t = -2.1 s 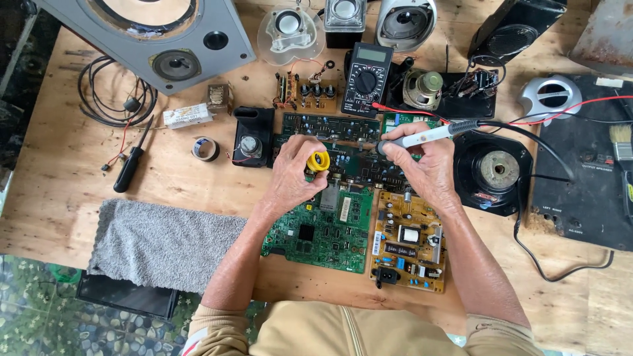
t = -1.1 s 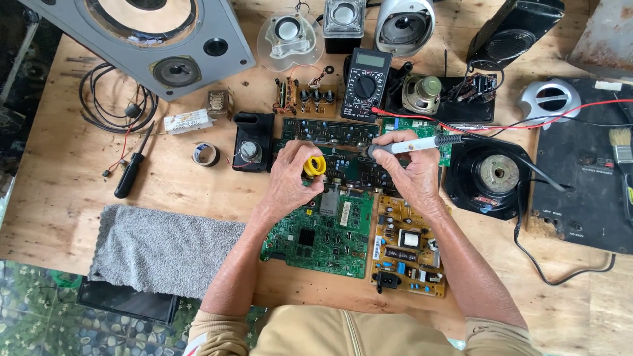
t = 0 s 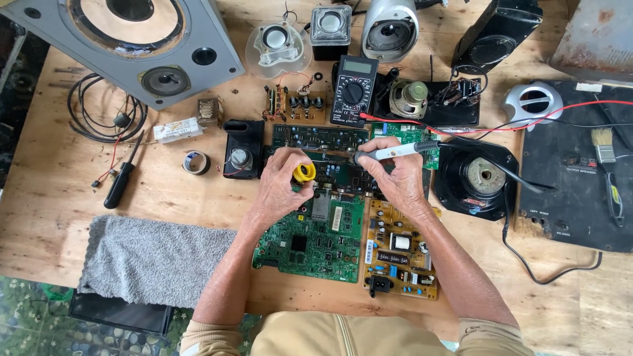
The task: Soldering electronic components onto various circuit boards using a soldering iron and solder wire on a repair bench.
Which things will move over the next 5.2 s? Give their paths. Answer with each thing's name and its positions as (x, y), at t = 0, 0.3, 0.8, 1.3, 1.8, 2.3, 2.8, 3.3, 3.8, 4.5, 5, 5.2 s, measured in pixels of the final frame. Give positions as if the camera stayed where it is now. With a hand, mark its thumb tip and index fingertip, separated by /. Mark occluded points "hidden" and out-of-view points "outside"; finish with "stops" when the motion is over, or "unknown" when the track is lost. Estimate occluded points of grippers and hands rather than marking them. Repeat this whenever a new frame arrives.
white and gray soldering iron: (386, 153) (385, 153) (387, 151) (390, 151) (389, 152) (386, 152) (386, 153) (387, 153) (388, 151) (383, 153) (425, 159) (453, 176)
yellow solder wire spool: (304, 172) (304, 172) (303, 171) (301, 171) (300, 171) (299, 171) (299, 170) (299, 170) (300, 169) (299, 169) (304, 168) (323, 183)
left hand: (310, 184)/(309, 167) (310, 184)/(308, 166) (308, 182)/(306, 168) (307, 181)/(305, 169) (307, 181)/(304, 169) (306, 181)/(303, 168) (306, 181)/(303, 167) (305, 180)/(304, 167) (305, 178)/(305, 167) (306, 179)/(304, 166) (311, 179)/(309, 168) (325, 193)/(327, 184)
right hand: (363, 154)/(367, 146) (362, 155)/(365, 148) (365, 154)/(368, 147) (367, 151)/(372, 144) (366, 150)/(371, 143) (364, 152)/(369, 144) (363, 153)/(368, 146) (364, 154)/(367, 146) (365, 152)/(368, 144) (363, 155)/(366, 148) (395, 159)/(401, 151) (420, 176)/(426, 167)

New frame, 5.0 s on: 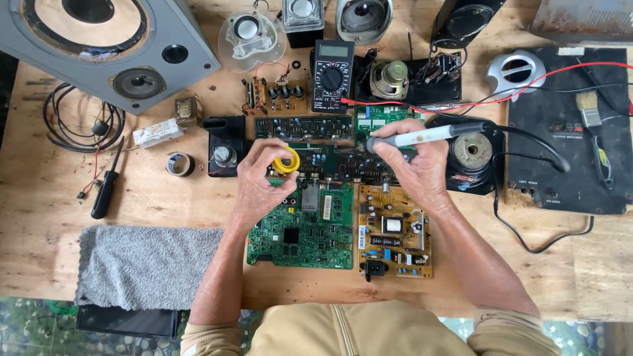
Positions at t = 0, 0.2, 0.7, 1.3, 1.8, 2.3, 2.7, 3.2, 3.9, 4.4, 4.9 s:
white and gray soldering iron: (405, 139) (434, 154) (467, 180) (458, 175) (431, 177) (430, 181) (424, 181) stops
yellow solder wire spool: (286, 160) (306, 173) (335, 199) (346, 185) stops
left hand: (295, 171)/(291, 159) (310, 183)/(310, 174) (335, 211)/(341, 200) (347, 195)/(354, 176) (348, 198)/(355, 177) (349, 198)/(354, 179) (349, 198)/(354, 178) (347, 196)/(352, 178) (343, 198)/(350, 178) stops
right hand: (375, 142)/(380, 133) (402, 157)/(406, 147) (432, 180)/(438, 172) (427, 168)/(434, 164) (402, 173)/(410, 165) (403, 176)/(409, 169) (397, 177)/(405, 170) stops

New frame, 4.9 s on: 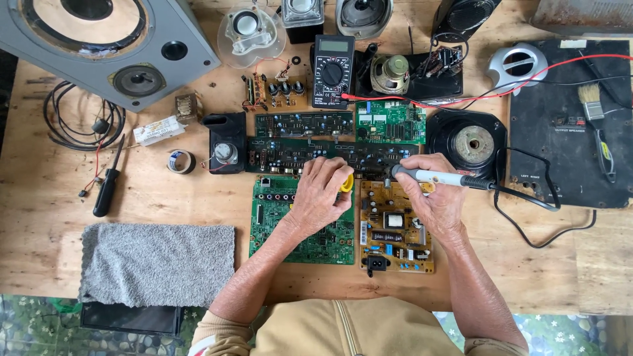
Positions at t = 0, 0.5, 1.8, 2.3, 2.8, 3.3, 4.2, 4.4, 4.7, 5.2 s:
white and gray soldering iron: (424, 175) (421, 177) (422, 174) (424, 175) (423, 177) (454, 176) (418, 158) (415, 161) (411, 163) (406, 170)
yellow solder wire spool: (345, 182) (345, 182) (339, 179) (340, 176) (338, 174) (329, 166) (328, 180) (327, 179) (328, 182) (329, 189)
left hand: (343, 190)/(352, 171) (342, 190)/(351, 171) (336, 189)/(345, 168) (338, 185)/(344, 172) (340, 185)/(338, 179) (334, 177)/(329, 168) (339, 189)/(331, 182) (337, 188)/(329, 181) (335, 195)/(330, 183) (329, 199)/(328, 188)
right hand: (399, 172)/(406, 164) (394, 174)/(402, 166) (394, 170)/(401, 163) (398, 171)/(403, 164) (400, 171)/(407, 164) (434, 169)/(436, 164) (378, 160)/(378, 153) (379, 159)/(378, 156) (378, 156)/(379, 158) (376, 162)/(377, 166)

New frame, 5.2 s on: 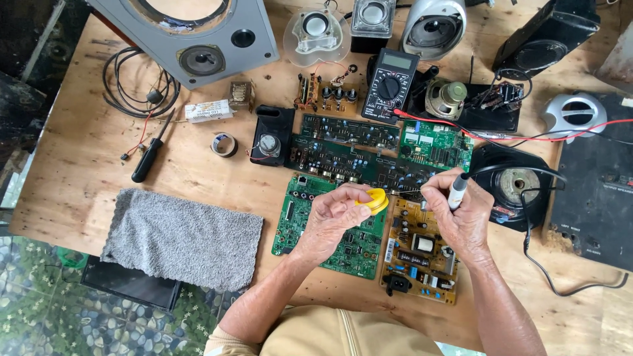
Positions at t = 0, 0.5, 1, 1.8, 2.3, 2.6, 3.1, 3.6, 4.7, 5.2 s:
white and gray soldering iron: (455, 198) (471, 194) (537, 164) (446, 123) (434, 127) (424, 127) (420, 104) (413, 103) (410, 105) (408, 104)
yellow solder wire spool: (373, 201) (346, 189) (312, 156) (326, 144) (327, 142) (324, 142) (325, 122) stops
left hand: (371, 210)/(371, 199) (346, 200)/(343, 190) (316, 166)/(314, 157) (333, 155)/(327, 149) (334, 151)/(329, 147) (331, 150)/(326, 145) (330, 134)/(325, 128) (331, 131)/(328, 125) stops
right hand: (425, 183)/(425, 187) (440, 177)/(433, 188) (603, 170)/(533, 135) (412, 122)/(416, 112) (409, 126)/(409, 117) (400, 128)/(401, 119) (399, 100)/(398, 92) (391, 98)/(393, 91) (388, 102)/(390, 94) (387, 101)/(389, 94)

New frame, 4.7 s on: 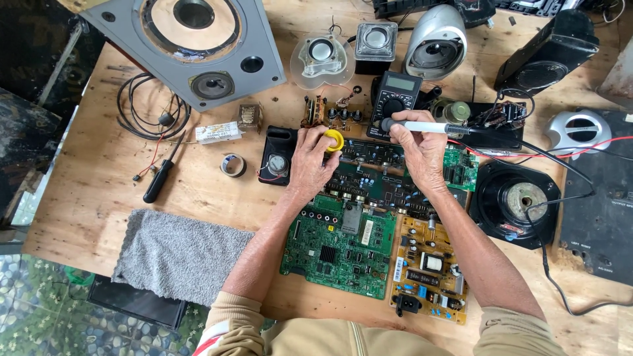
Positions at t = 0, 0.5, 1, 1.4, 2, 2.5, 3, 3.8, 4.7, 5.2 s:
white and gray soldering iron: (414, 127) (413, 125) (410, 125) (410, 123) (409, 123) (408, 123) (412, 119) (404, 120) (400, 120) (398, 120)
right hand: (394, 124)/(394, 115) (392, 123)/(394, 116) (390, 123)/(392, 116) (390, 122)/(391, 115) (389, 122)/(390, 115) (389, 121)/(391, 114) (391, 117)/(393, 110) (382, 118)/(385, 110) stops

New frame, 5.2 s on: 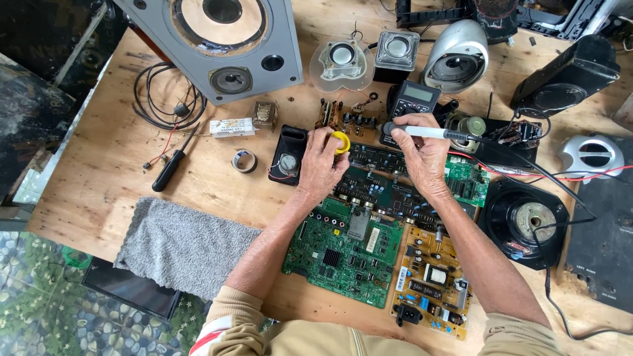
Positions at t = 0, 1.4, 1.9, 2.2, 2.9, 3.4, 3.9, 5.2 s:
white and gray soldering iron: (414, 131) (405, 129) (399, 127) (398, 127) (395, 128) (394, 126) (395, 124) (477, 238)
left hand: (345, 151)/(339, 147) (341, 149)/(336, 144) (340, 148)/(334, 143) (338, 148)/(333, 143) (338, 148)/(332, 142) (338, 148)/(332, 143) (339, 149)/(332, 142) (358, 155)/(350, 151)
right hand: (395, 127)/(398, 119) (384, 127)/(387, 118) (380, 125)/(382, 117) (377, 127)/(378, 118) (374, 126)/(376, 118) (372, 126)/(374, 118) (373, 124)/(376, 115) (449, 233)/(448, 221)

